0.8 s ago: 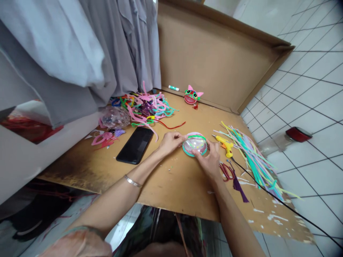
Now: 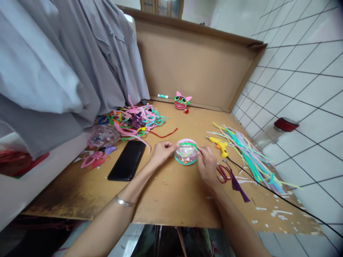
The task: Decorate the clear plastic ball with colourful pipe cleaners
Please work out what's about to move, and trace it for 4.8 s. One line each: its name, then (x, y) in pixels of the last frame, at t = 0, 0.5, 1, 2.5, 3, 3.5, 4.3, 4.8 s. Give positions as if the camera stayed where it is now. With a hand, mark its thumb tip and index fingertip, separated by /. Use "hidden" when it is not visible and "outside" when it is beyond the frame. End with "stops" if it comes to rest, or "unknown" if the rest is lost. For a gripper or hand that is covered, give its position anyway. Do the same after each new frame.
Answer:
left hand: (179, 145)/(172, 153) (180, 148)/(178, 149) (181, 148)/(179, 150) (188, 150)/(180, 148) (185, 146)/(178, 144) (184, 148)/(178, 147) (185, 150)/(179, 146) (184, 152)/(180, 144)
right hand: (200, 152)/(194, 146) (200, 152)/(196, 154) (201, 151)/(198, 153) (195, 152)/(191, 153) (193, 154)/(191, 153) (191, 156)/(188, 158) stops

